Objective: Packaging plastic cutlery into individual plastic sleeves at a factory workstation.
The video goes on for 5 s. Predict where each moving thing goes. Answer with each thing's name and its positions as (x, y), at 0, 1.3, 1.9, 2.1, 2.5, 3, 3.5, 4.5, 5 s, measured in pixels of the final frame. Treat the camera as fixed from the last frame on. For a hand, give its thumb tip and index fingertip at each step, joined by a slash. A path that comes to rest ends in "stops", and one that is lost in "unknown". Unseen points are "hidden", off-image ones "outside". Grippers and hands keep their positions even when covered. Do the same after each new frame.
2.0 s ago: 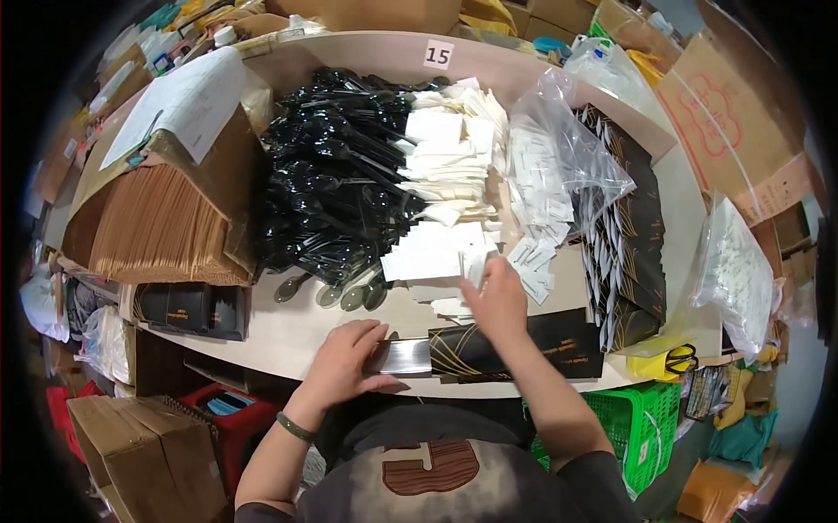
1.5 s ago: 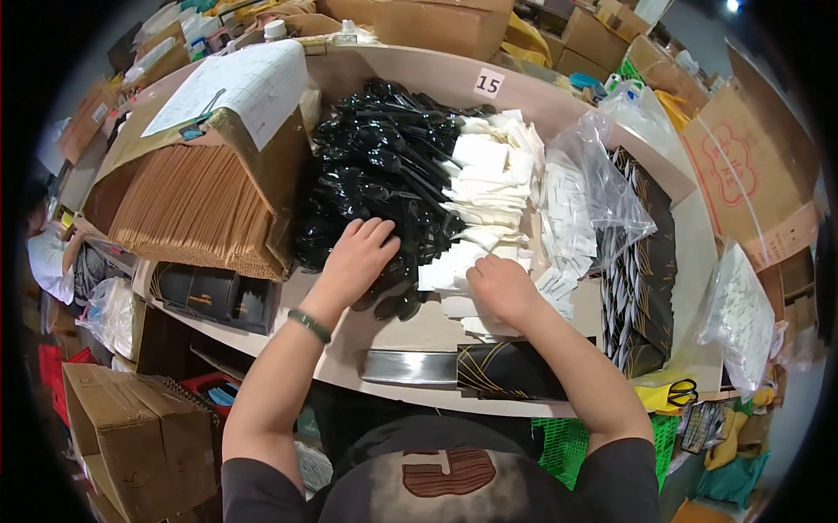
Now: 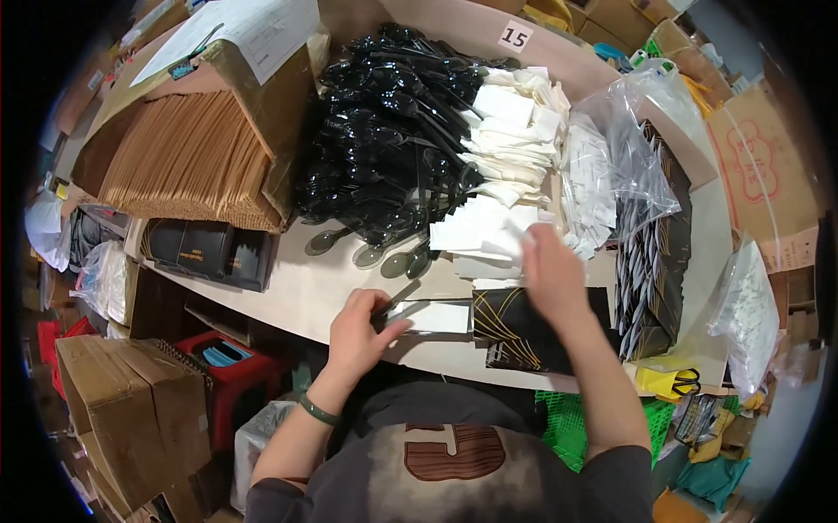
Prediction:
metal loading scoop: (458, 318) (458, 318) (458, 318) (458, 318) (485, 336) (507, 329) (439, 320) (429, 323) (429, 323)
black and gold sleeve: (537, 316) (569, 342) (543, 349) (534, 348) (598, 333) hidden hidden hidden hidden
black and gold sleeve: hidden hidden hidden hidden hidden (579, 349) (568, 348) (533, 342) (533, 342)
black plastic spoon: (399, 299) (422, 317) (419, 332) hidden hidden hidden hidden hidden hidden
folded white napkin: (435, 318) (433, 308) (417, 316) hidden hidden hidden hidden hidden hidden
small white packet: hidden hidden hidden hidden hidden hidden hidden (574, 269) (497, 296)
left hand: (401, 322)/(385, 307) (189, 167)/(193, 162) (390, 313)/(377, 297) (432, 331)/(422, 306) (413, 335)/(416, 310) (448, 372)/(453, 345) (388, 356)/(401, 308) (378, 317)/(377, 284) (365, 221)/(367, 199)
right hand: (509, 255)/(516, 253) (457, 345)/(445, 325) (449, 359)/(440, 326) (451, 356)/(453, 323) (503, 334)/(512, 330) (497, 355)/(517, 343) (490, 337)/(499, 339) (573, 280)/(573, 274) (504, 285)/(503, 273)

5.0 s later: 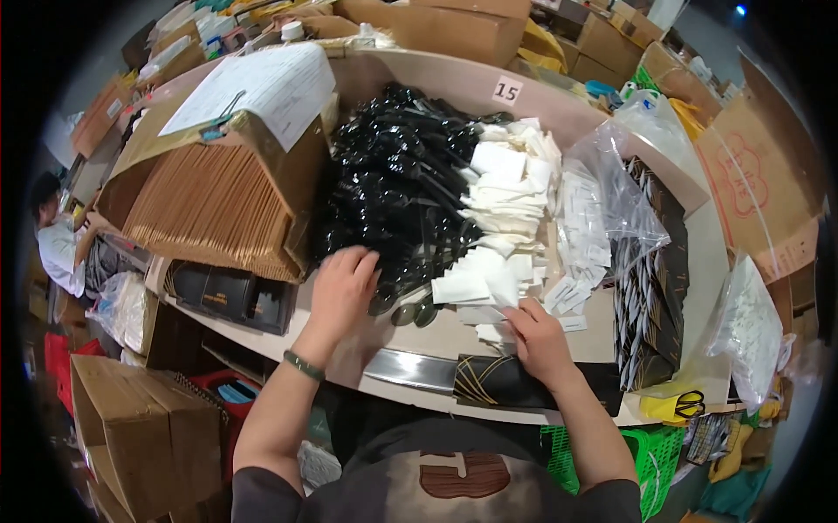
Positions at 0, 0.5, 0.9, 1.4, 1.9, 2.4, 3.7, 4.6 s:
metal loading scoop: (443, 375) (443, 375) (443, 375) (443, 375) (443, 375) (443, 375) (443, 375) (550, 419)
black plastic spoon: hidden hidden (331, 243) (429, 369) (414, 372) (418, 372) (436, 367) hidden
folded white napkin: (499, 285) (406, 362) (416, 360) (433, 356) (419, 360) (421, 357) (432, 354) hidden
small white packet: (498, 339) (408, 370) (415, 365) hidden hidden hidden hidden hidden
pair of wooden chopsticks: hidden hidden hidden hidden hidden (240, 210) (435, 346) hidden
left hand: (375, 273)/(376, 254) (375, 251)/(379, 241) (337, 266)/(339, 255) (405, 364)/(409, 359) (251, 235)/(243, 239) (226, 220)/(226, 211) (422, 344)/(406, 330) (483, 440)/(504, 416)
right hand: (503, 329)/(502, 318) (430, 374)/(426, 366) (446, 369)/(445, 352) (455, 388)/(454, 359) (447, 404)/(434, 377) (459, 399)/(446, 374) (458, 394)/(462, 365) (505, 403)/(509, 378)

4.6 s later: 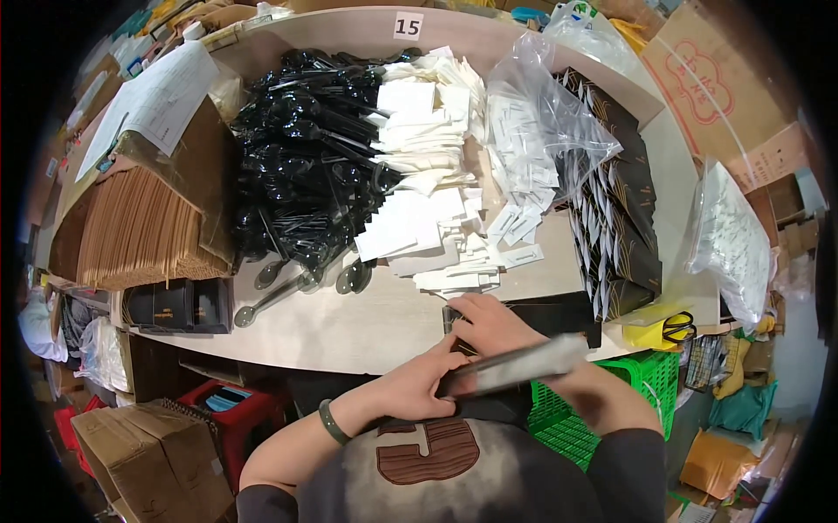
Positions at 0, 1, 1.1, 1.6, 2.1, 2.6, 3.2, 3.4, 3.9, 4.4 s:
metal loading scoop: (515, 366) (393, 336) (393, 336) (393, 336) (393, 336) (393, 336) (393, 336) (393, 336) (393, 336) (409, 336)
black and gold sleeve: (529, 319) (492, 330) (492, 330) (492, 330) (492, 330) (492, 330) (492, 330) (506, 326) (486, 336) (529, 316)
black plastic spoon: (272, 299) (277, 297) (276, 296) (287, 314) (355, 320) (373, 349) (377, 349) (378, 354) (391, 334) hidden
folded white napkin: hidden (388, 240) (388, 240) (379, 255) (366, 336) (383, 333) (391, 333) (386, 336) (390, 314) hidden
small white packet: (521, 255) (513, 247) (517, 230) (385, 243) (365, 330) (380, 337) (388, 337) (386, 339) hidden hidden
pair of wooden chopsticks: hidden hidden hidden hidden hidden hidden (128, 240) (356, 350) (390, 312) hidden
left hand: (447, 400)/(463, 370) (269, 325)/(262, 304) (268, 323)/(260, 302) (285, 326)/(279, 323) (332, 337)/(336, 318) (232, 257)/(226, 250) (150, 285)/(159, 279) (299, 358)/(302, 355) (382, 329)/(368, 305) (368, 349)/(368, 323)
right hand: (464, 356)/(463, 328) (535, 259)/(532, 250) (523, 251)/(520, 243) (401, 269)/(403, 259) (392, 350)/(393, 336) (422, 360)/(404, 345) (431, 362)/(409, 345) (439, 365)/(412, 350) (423, 357)/(421, 332) (437, 342)/(434, 335)

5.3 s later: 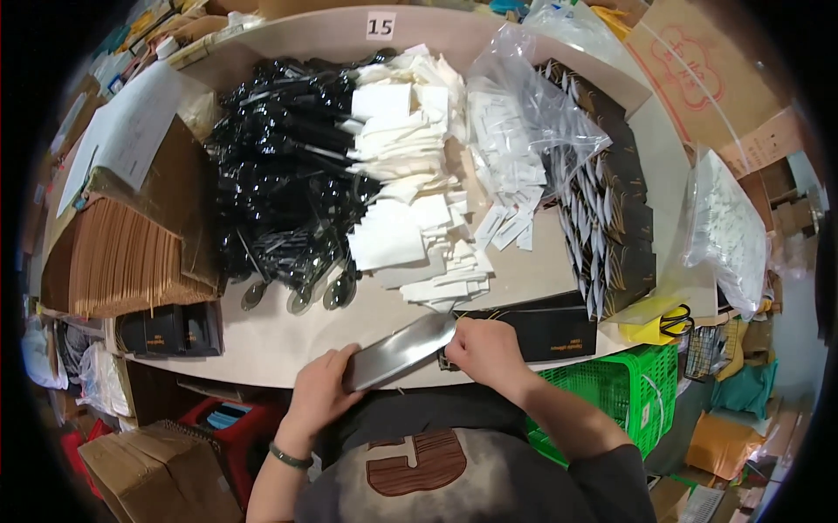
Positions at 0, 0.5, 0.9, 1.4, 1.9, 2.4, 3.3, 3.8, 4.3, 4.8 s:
black and gold sleeve: (526, 331) (500, 338) stops
black plastic spoon: hidden hidden hidden (285, 236) (370, 365) (360, 330) (360, 338) (375, 330) (376, 324) (388, 330)
folded white napkin: (388, 246) (388, 246) (387, 243) (364, 351) (364, 350) (363, 341) (364, 348) (380, 338) stops
small white packet: hidden (499, 232) (447, 281) (379, 343) (384, 348) (381, 349) stops
pair of wooden chopsticks: hidden hidden hidden hidden hidden hidden (287, 288) (396, 311) (352, 306) (373, 311)
left hand: (357, 392)/(356, 348) (305, 341)/(298, 314) (238, 270)/(247, 239) (270, 268)/(270, 252) (339, 362)/(340, 356) (184, 260)/(174, 262) (270, 344)/(275, 339) (364, 339)/(346, 317) (305, 329)/(305, 338) (315, 335)/(316, 342)
right hand: (450, 342)/(461, 344) (510, 234)/(501, 222) (427, 255)/(419, 251) (387, 355)/(388, 350) (395, 373)/(385, 342) (412, 370)/(391, 348) (402, 370)/(388, 349) (400, 345)/(397, 333) (412, 355)/(402, 339) (421, 362)/(404, 347)

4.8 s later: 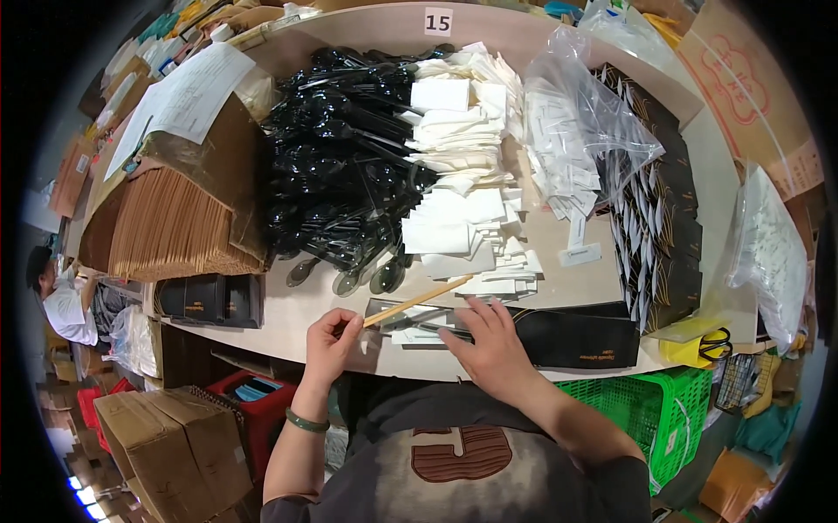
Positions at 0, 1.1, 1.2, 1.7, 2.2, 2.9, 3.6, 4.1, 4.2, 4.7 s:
metal loading scoop: (439, 323) (439, 323) (439, 323) (439, 323) (439, 323) (442, 284) (436, 336) (432, 345) (427, 345) (409, 345)
black and gold sleeve: (553, 339) (536, 343) (536, 344) (538, 343) (534, 344) (679, 267) hidden hidden hidden hidden
black and gold sleeve: hidden hidden hidden hidden hidden (562, 342) (570, 336) (527, 351) stops
small white packet: (415, 339) (416, 346) (411, 346) (376, 324) (422, 315) hidden hidden hidden hidden hidden
pair of wooden chopsticks: (416, 301) (442, 310) (442, 310) (442, 310) hidden hidden hidden hidden hidden hidden
left hand: (356, 319)/(356, 326) (406, 342)/(391, 320) (396, 360)/(386, 348) (353, 327)/(350, 324) (415, 328)/(408, 297) (397, 337)/(389, 325) (391, 375)/(386, 338) (395, 351)/(387, 306) (366, 331)/(357, 302) (362, 260)/(356, 244)
right hand: (459, 356)/(444, 339) (457, 359)/(463, 333) (458, 358)/(464, 333) (461, 359)/(464, 333) (458, 360)/(462, 336) (580, 278)/(590, 256) (474, 334)/(491, 337) (561, 256)/(559, 249) (574, 265)/(576, 257) (567, 291)/(582, 284)

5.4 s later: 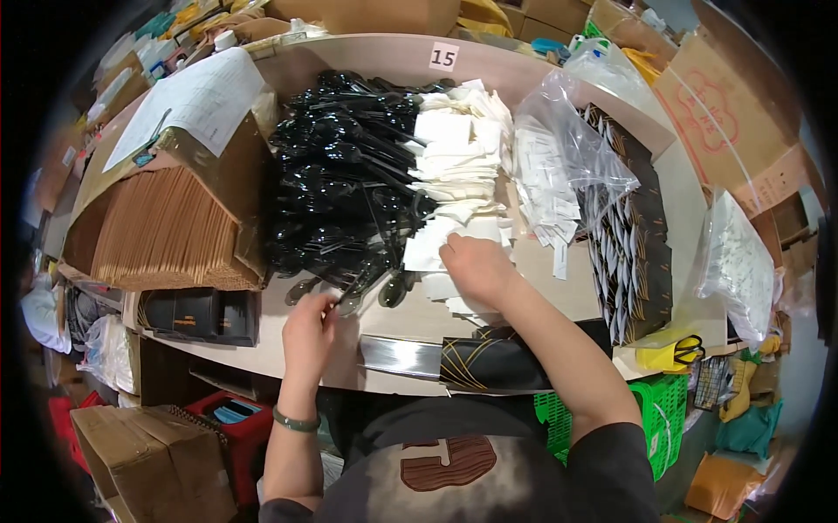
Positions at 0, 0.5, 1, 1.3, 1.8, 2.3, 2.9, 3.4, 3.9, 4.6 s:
metal loading scoop: (432, 360) (432, 360) (432, 360) (432, 360) (432, 360) (432, 360) (436, 357) (451, 351) (556, 369) (424, 354)
black and gold sleeve: (511, 362) (511, 362) (511, 362) (511, 362) (511, 362) (520, 359) (528, 367) (592, 336) hidden hidden
black and gold sleeve: hidden hidden hidden hidden hidden hidden hidden (596, 360) (554, 335) (551, 347)
black plastic spoon: (346, 293) (333, 330) (402, 355) (404, 352) (411, 357) (405, 361) hidden hidden hidden hidden
folded white napkin: (433, 254) (389, 353) (401, 344) (407, 344) (416, 348) (417, 348) hidden hidden hidden hidden
pair of wooden chopsticks: hidden hidden hidden hidden (194, 228) (389, 347) hidden hidden hidden hidden
left hand: (330, 314)/(329, 302) (324, 349)/(326, 350) (383, 356)/(383, 349) (246, 252)/(238, 252) (194, 246)/(197, 238) (340, 351)/(340, 342) (441, 373)/(436, 341) (395, 354)/(405, 323) (470, 410)/(482, 364) (372, 394)/(373, 355)
right hand: (452, 263)/(453, 260) (403, 363)/(407, 349) (431, 373)/(419, 350) (439, 377)/(423, 361) (453, 379)/(437, 363) (447, 383)/(427, 364) (443, 379)/(438, 354) (471, 356)/(487, 350) (483, 370)/(480, 349) (480, 344)/(492, 346)

